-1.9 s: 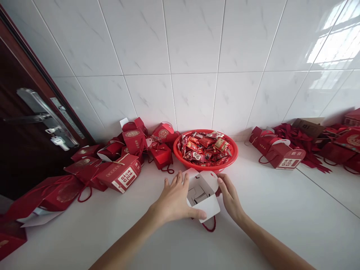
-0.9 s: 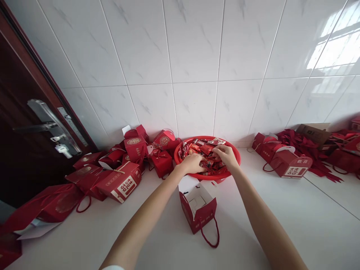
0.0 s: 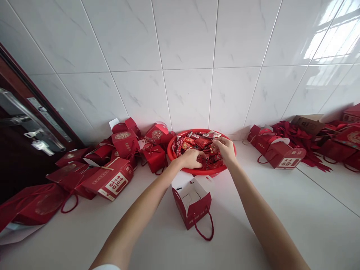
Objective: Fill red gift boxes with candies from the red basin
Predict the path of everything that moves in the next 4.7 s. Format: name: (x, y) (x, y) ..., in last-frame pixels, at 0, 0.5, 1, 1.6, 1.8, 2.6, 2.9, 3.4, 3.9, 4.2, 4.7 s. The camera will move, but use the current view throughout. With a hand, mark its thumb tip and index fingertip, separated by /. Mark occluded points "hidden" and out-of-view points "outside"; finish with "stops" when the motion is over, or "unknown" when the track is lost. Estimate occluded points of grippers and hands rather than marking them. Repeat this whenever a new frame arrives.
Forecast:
handful of red wrapped candies: hidden (210, 144) (205, 147) (211, 142) (211, 145) (214, 147) (215, 146) (213, 146) (217, 145) stops
left hand: (199, 165)/(207, 162) (200, 149)/(200, 141) (196, 145)/(199, 139) (200, 151)/(200, 143) (202, 157)/(201, 148) (205, 161)/(206, 156) (205, 147)/(205, 149) (208, 139)/(209, 144) (206, 157)/(207, 153) (204, 160)/(207, 154) (200, 147)/(205, 143)
right hand: (213, 140)/(213, 142) (207, 141)/(208, 144) (205, 145)/(208, 146) (209, 144)/(211, 141) (207, 144)/(211, 142) (208, 143)/(211, 144) (209, 140)/(212, 143) (209, 141)/(210, 144) (213, 135)/(212, 139) (213, 136)/(212, 138) (210, 140)/(212, 141)

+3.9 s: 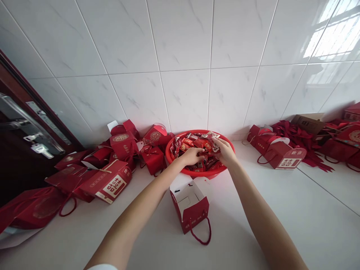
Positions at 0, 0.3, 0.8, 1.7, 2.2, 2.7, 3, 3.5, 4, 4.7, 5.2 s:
handful of red wrapped candies: (215, 146) (215, 146) (214, 148) (214, 147) (215, 147) (217, 147) (221, 145) (222, 144) (222, 145) (220, 145) (218, 145)
left hand: (204, 158)/(206, 154) (202, 161)/(206, 155) (198, 148)/(204, 144) (193, 154)/(200, 153) (196, 159)/(200, 152) (191, 149)/(197, 145) (195, 162)/(202, 160) (194, 161)/(200, 157) (196, 157)/(199, 158) (194, 140)/(198, 137) (187, 162)/(185, 161)
right hand: (211, 137)/(210, 140) (211, 138)/(210, 139) (208, 142)/(209, 143) (206, 142)/(209, 143) (208, 140)/(209, 141) (211, 139)/(213, 140) (216, 136)/(220, 139) (218, 135)/(223, 139) (217, 136)/(222, 139) (214, 139)/(218, 140) (210, 142)/(213, 141)

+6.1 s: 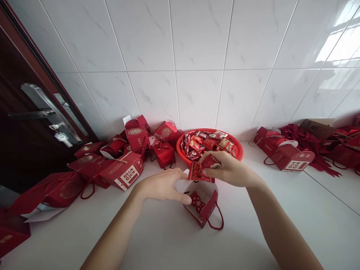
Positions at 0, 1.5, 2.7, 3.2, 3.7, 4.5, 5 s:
red gift box with rope handle: (201, 204) (201, 199) (194, 201) (192, 200) (193, 200) (195, 199) (195, 199)
handful of red wrapped candies: (204, 169) (201, 177) hidden hidden hidden hidden hidden
left hand: (192, 202)/(191, 182) (193, 201)/(195, 178) (198, 199)/(195, 191) (188, 193)/(188, 183) (191, 195)/(195, 185) (192, 195)/(194, 185) (197, 192)/(196, 179)
right hand: (204, 171)/(205, 172) (199, 179)/(199, 181) (205, 185)/(211, 183) (204, 186)/(206, 182) (208, 190)/(210, 192) (215, 207)/(213, 208) (225, 188)/(221, 183)

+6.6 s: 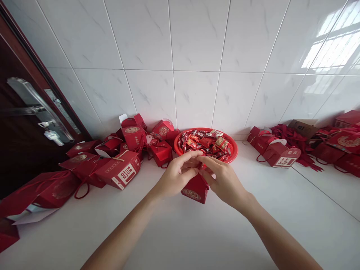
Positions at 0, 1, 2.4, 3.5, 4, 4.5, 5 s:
red gift box with rope handle: (196, 185) (196, 185) (304, 170) (315, 176) (302, 167) stops
left hand: (199, 166)/(203, 153) (197, 165)/(206, 150) (197, 168)/(203, 165) (199, 173)/(205, 173) (198, 175)/(204, 175) (197, 174)/(203, 175) (186, 162)/(190, 161)
right hand: (204, 168)/(192, 159) (202, 170)/(193, 154) (305, 154)/(305, 151) (310, 149)/(312, 150) (304, 146)/(303, 148) unknown

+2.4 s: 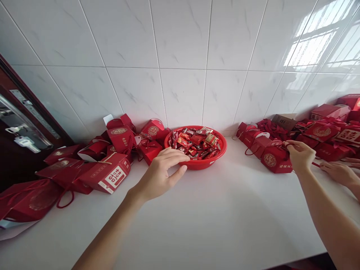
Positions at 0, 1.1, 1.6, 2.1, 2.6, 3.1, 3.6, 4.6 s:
red gift box with rope handle: (150, 151) (150, 151) (150, 151) (150, 151) (150, 151) (153, 153) (153, 154) (186, 183)
left hand: (186, 165)/(192, 162) (188, 170)/(194, 170) (188, 172)/(193, 172) (187, 171)/(192, 172) (176, 161)/(180, 159) (152, 160)/(154, 150) (142, 143)/(144, 145) (179, 162)/(182, 165)

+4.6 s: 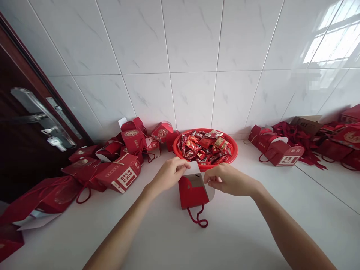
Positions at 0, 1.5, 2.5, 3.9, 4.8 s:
red gift box with rope handle: (193, 189) (188, 202) (196, 192) stops
left hand: (187, 166)/(190, 169) (170, 199)/(182, 175) (184, 190)/(185, 166) (201, 153)/(204, 152) (204, 140)/(205, 137)
right hand: (212, 180)/(209, 188) (203, 208)/(200, 211) (211, 203)/(217, 194) (211, 139)/(216, 145) (210, 140)/(213, 143)

